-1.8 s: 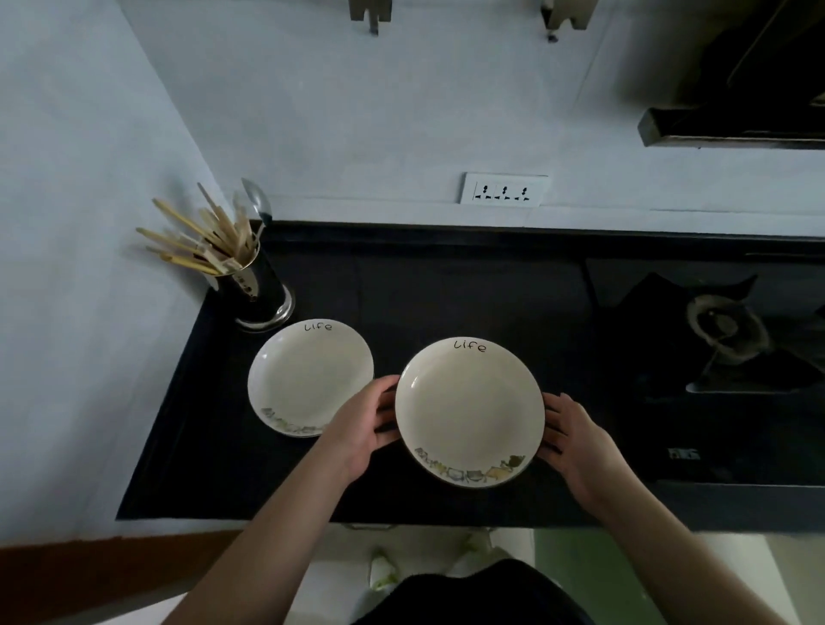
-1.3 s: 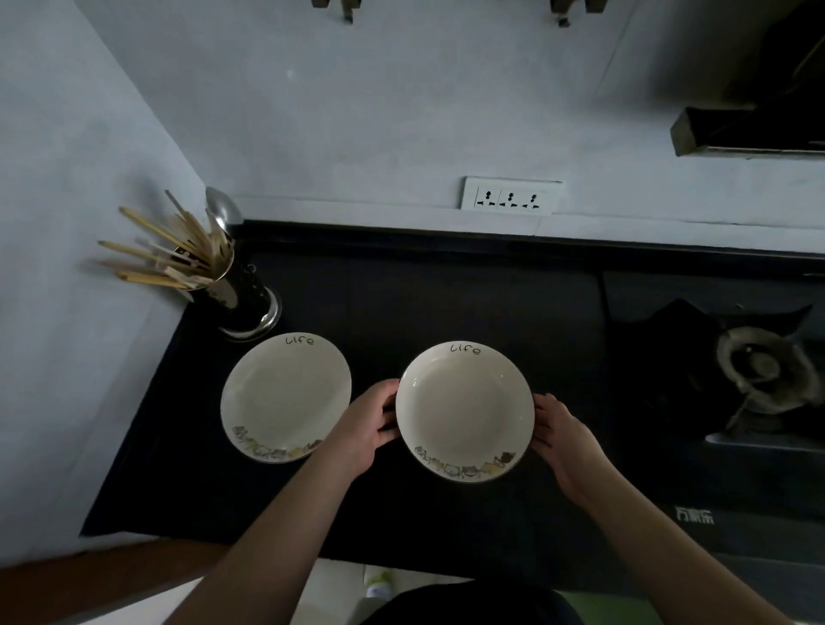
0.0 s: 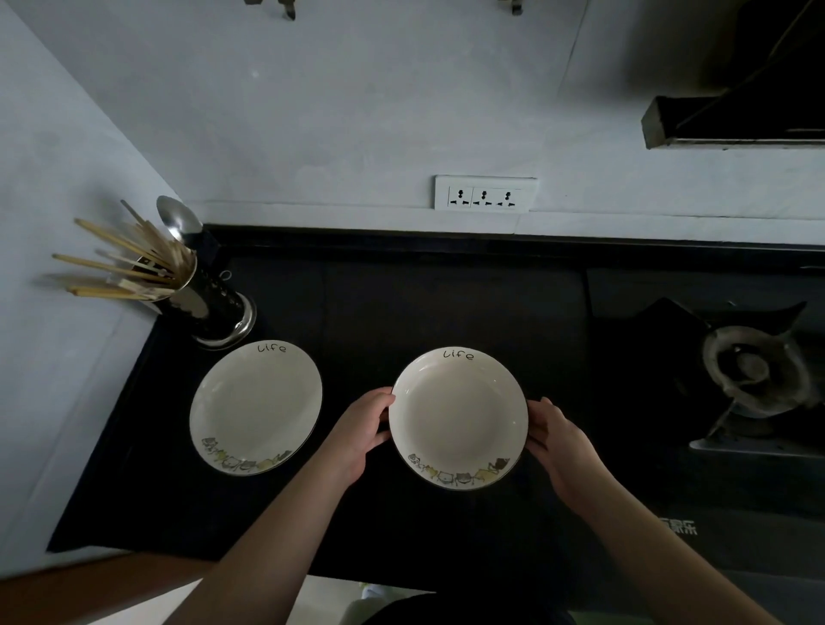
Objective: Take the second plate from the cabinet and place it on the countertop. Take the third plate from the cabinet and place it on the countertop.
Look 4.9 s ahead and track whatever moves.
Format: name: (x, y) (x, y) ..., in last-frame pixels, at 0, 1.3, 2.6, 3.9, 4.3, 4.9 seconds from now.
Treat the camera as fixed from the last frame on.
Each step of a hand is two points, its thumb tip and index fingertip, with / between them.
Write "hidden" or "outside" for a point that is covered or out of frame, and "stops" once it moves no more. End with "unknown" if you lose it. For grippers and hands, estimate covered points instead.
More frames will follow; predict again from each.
left hand: (395, 395)/(404, 388) (305, 505)/(303, 447) outside unknown
right hand: (535, 404)/(531, 402) (419, 501)/(436, 452) unknown

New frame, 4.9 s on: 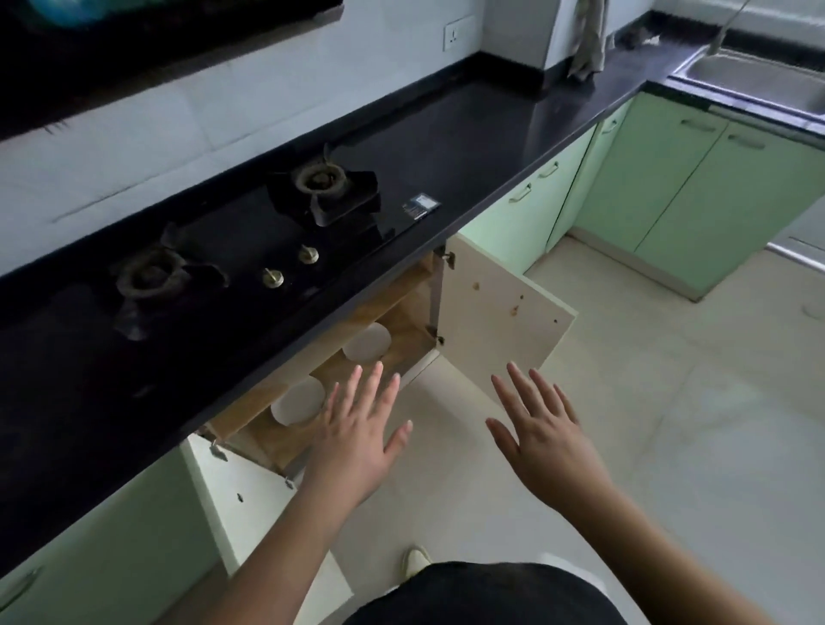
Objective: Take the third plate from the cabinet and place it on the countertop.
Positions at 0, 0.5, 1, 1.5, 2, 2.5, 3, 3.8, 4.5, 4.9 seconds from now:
white plate with Life lettering: (298, 401) (298, 401) (298, 401) (298, 401) (298, 401) (298, 401) (298, 401) (298, 401) (309, 411) (313, 413)
left hand: (407, 419)/(391, 367) (376, 376)/(346, 342) (378, 394)/(336, 373) (325, 441)/(287, 423) (318, 414)/(291, 407) (331, 409)/(309, 407) (333, 419)/(314, 411) (315, 428)/(301, 417) (316, 429)/(314, 432) (288, 422)/(284, 421)
right hand: (490, 417)/(496, 367) (435, 340)/(428, 309) (411, 341)/(389, 321) (364, 365)/(346, 340) (349, 370)/(332, 351) (341, 381)/(328, 366) (336, 403)/(322, 389) (327, 413)/(316, 397) (328, 409)/(331, 408) (325, 389)/(323, 382)

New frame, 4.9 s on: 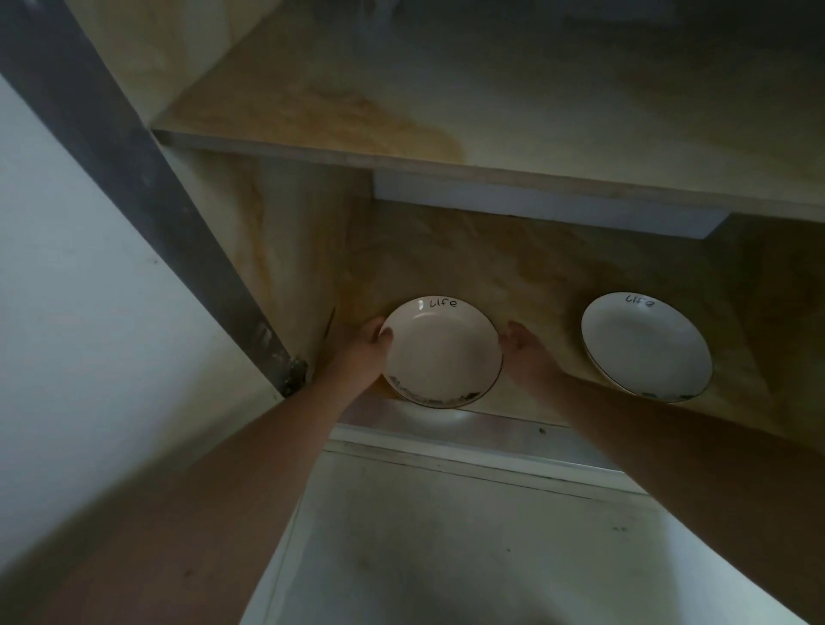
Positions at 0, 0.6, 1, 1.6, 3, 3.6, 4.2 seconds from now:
white plate with Life lettering: (441, 352) (439, 370) (427, 370) (434, 450) hidden hidden hidden
left hand: (390, 325)/(388, 319) (366, 327)/(395, 351) (354, 330)/(383, 351) (283, 443)/(339, 446) unknown
right hand: (500, 338)/(505, 326) (499, 352)/(484, 355) (483, 345)/(471, 352) (544, 384)/(522, 396) unknown

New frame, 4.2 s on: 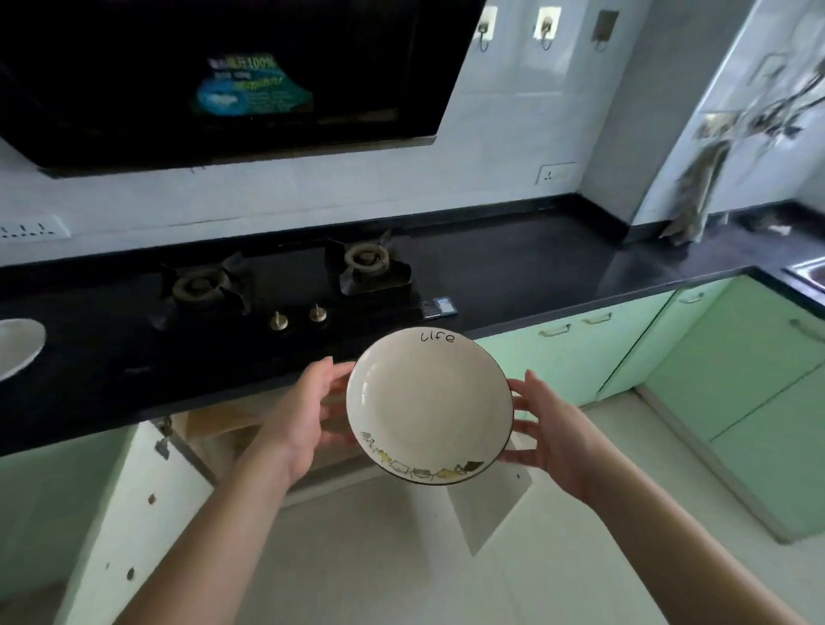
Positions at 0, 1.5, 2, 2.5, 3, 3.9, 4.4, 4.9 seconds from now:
white plate with Life lettering: (429, 405) (694, 212) (673, 199) (590, 215) (506, 239) (482, 261) (473, 259) (469, 259)
left hand: (326, 357)/(363, 363) (622, 166)/(637, 180) (619, 167)/(628, 177) (546, 199)/(553, 202) (471, 225)/(475, 226) (451, 249)/(454, 249) (443, 250)/(444, 251) (443, 245)/(434, 247)
right hand: (525, 373)/(493, 384) (804, 188)/(755, 203) (752, 175)/(718, 185) (641, 186)/(620, 196) (545, 217)/(532, 226) (510, 245)/(503, 250) (502, 240)/(494, 245) (504, 229)/(497, 234)

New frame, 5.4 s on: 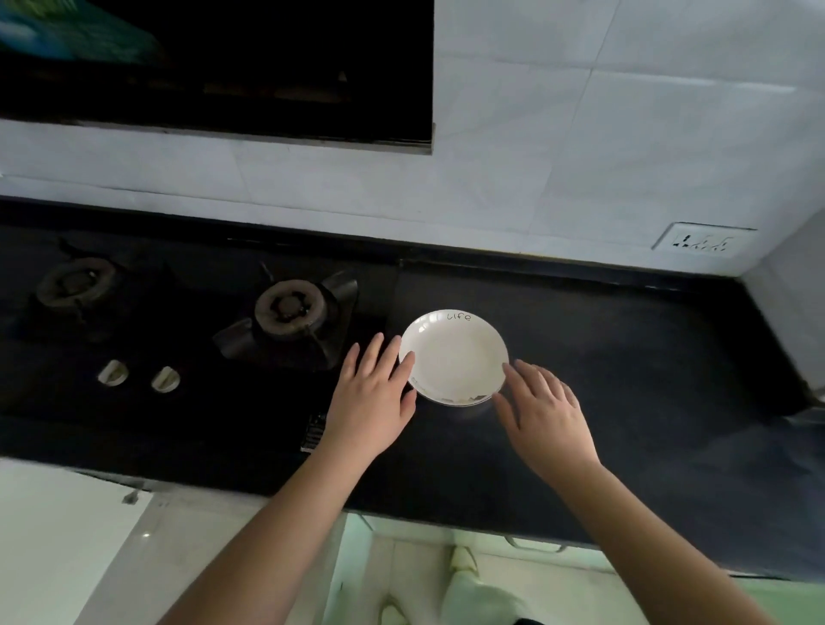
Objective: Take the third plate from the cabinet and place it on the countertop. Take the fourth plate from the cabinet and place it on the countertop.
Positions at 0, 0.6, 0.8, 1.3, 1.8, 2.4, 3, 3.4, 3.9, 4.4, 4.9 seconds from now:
left hand: (411, 391)/(406, 353) (476, 492)/(454, 432) (530, 585)/(502, 511) outside unknown
right hand: (499, 395)/(508, 366) (589, 515)/(585, 459) (658, 588)/(647, 517) outside outside unknown

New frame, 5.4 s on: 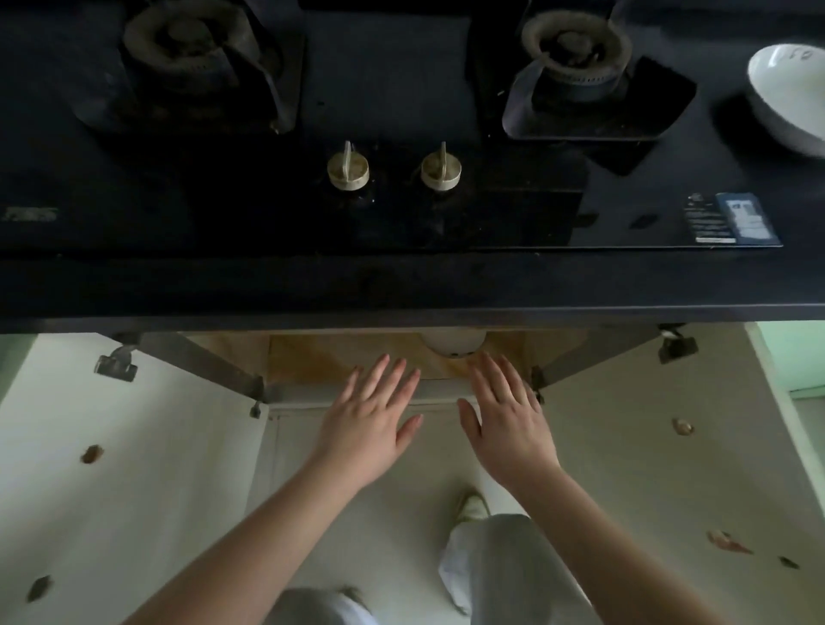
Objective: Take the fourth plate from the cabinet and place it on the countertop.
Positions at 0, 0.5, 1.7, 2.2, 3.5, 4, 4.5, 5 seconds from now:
white plate with Life lettering: (452, 340) (452, 340) (452, 340) (445, 344) (434, 357) (412, 410) (347, 498) outside
left hand: (423, 415)/(412, 372) (435, 387)/(432, 355) (431, 372)/(438, 346) (427, 363)/(428, 360) (399, 338)/(409, 348) (369, 404)/(379, 404) (269, 489)/(291, 477) outside
right hand: (461, 398)/(472, 357) (467, 377)/(469, 348) (450, 377)/(456, 355) (466, 362)/(464, 354) (478, 341)/(463, 350) (459, 389)/(445, 397) (431, 454)/(408, 461) outside

